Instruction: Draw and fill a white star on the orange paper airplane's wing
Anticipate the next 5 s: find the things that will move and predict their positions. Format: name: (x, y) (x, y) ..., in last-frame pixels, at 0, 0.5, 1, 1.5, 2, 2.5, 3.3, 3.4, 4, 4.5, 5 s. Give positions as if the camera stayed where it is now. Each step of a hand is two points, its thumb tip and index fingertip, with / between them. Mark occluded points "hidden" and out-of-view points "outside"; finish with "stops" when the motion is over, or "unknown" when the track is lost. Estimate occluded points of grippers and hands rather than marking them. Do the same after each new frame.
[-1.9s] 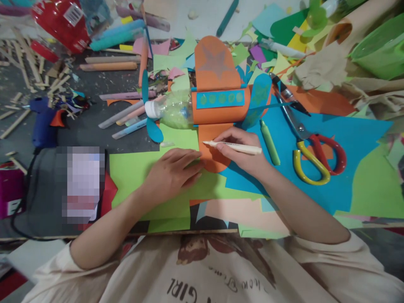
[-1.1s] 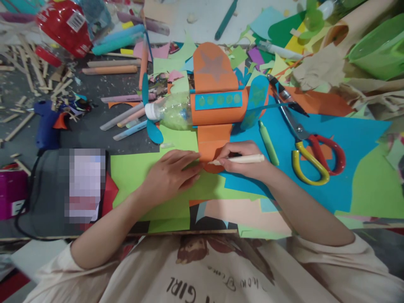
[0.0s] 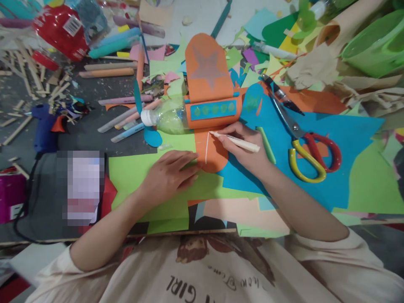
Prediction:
white marker: (235, 141) (240, 144) (248, 149) (254, 144) (224, 149) (234, 155) (267, 161) (303, 164) (291, 157) (259, 175) (254, 177)
green marker: (268, 146) (268, 146) (268, 146) (268, 146) (268, 146) (268, 146) (268, 146) (268, 146) (261, 148) (221, 172) (216, 176)
clear marker cap: (165, 148) (165, 148) (165, 148) (165, 148) (165, 148) (165, 148) (165, 148) (165, 148) (179, 158) (194, 170) (191, 172)
left hand: (196, 173)/(199, 169) (196, 173)/(199, 169) (196, 173)/(200, 169) (196, 173)/(200, 168) (197, 173)/(199, 169) (197, 173)/(200, 169) (195, 174)/(199, 169) (193, 172)/(197, 167) (178, 151)/(173, 150) (197, 169)/(194, 165) (199, 174)/(201, 171)
right hand: (218, 139)/(220, 140) (222, 141)/(226, 146) (229, 149)/(238, 155) (233, 144)/(239, 153) (208, 151)/(206, 150) (216, 156)/(219, 162) (242, 164)/(245, 173) (262, 154)/(253, 153) (262, 158)/(268, 153) (235, 178)/(234, 174) (231, 180)/(227, 176)

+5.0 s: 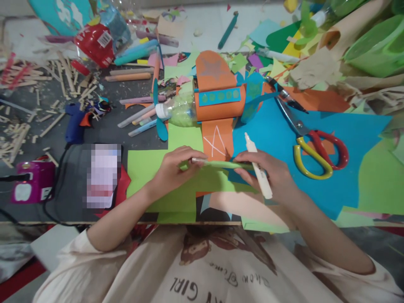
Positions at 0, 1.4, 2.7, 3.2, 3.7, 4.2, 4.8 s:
white marker: (258, 166) (254, 141) (243, 132) (246, 130) stops
green marker: (222, 165) (147, 102) stops
right hand: (236, 171)/(232, 165) (232, 137)/(231, 137) (224, 131)/(226, 133) (225, 129)/(228, 133) stops

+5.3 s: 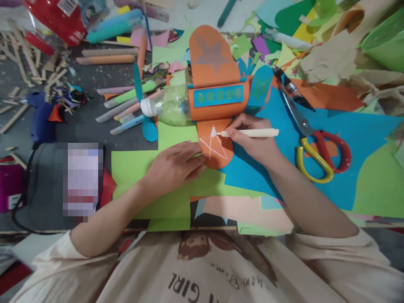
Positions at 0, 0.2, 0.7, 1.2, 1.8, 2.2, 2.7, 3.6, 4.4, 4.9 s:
white marker: (248, 133) (249, 132) (232, 143) (235, 141) (252, 135) (261, 129) (263, 142) (244, 165) (263, 140) (253, 138)
right hand: (226, 132)/(233, 137) (226, 132)/(232, 137) (214, 140)/(216, 142) (214, 141)/(216, 144) (228, 135)/(235, 139) (236, 131)/(243, 135) (242, 135)/(244, 139) (221, 160)/(226, 169) (238, 131)/(239, 136) (228, 138)/(233, 138)

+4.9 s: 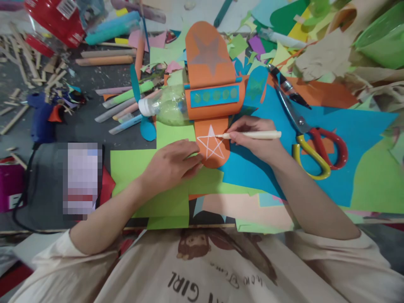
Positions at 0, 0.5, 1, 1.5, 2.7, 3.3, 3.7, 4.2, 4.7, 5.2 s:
white marker: (250, 136) (253, 136) (253, 137) (254, 136) (255, 133) (257, 133) (257, 133) (259, 131) (254, 138) (259, 135)
right hand: (226, 136)/(231, 136) (226, 138)/(232, 141) (226, 138)/(232, 142) (226, 137)/(232, 141) (229, 132)/(235, 137) (231, 133)/(238, 138) (231, 132)/(238, 137) (235, 133)/(242, 136) (229, 137)/(235, 144) (230, 135)/(233, 139)

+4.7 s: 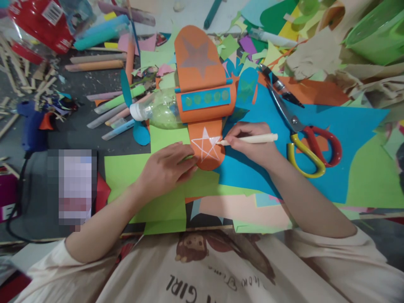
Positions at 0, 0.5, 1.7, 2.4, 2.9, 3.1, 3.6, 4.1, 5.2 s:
white marker: (248, 140) (252, 137) (234, 147) (236, 146) (237, 146) (236, 143) (239, 145) (240, 142) (242, 140)

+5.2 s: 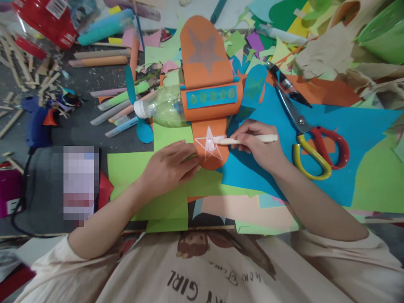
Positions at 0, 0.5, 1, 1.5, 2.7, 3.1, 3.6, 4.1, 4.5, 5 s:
white marker: (247, 140) (249, 140) (253, 131) (240, 142) (244, 141) (243, 140) (239, 146) (239, 148) (245, 148) (241, 146)
right hand: (235, 137)/(236, 143) (239, 137)/(239, 143) (245, 123)/(238, 127) (222, 142)/(222, 142) (224, 140)/(227, 142) (224, 139)/(225, 141) (221, 146)/(222, 147) (220, 150)/(220, 153) (222, 150)/(223, 154) (222, 148)/(222, 151)

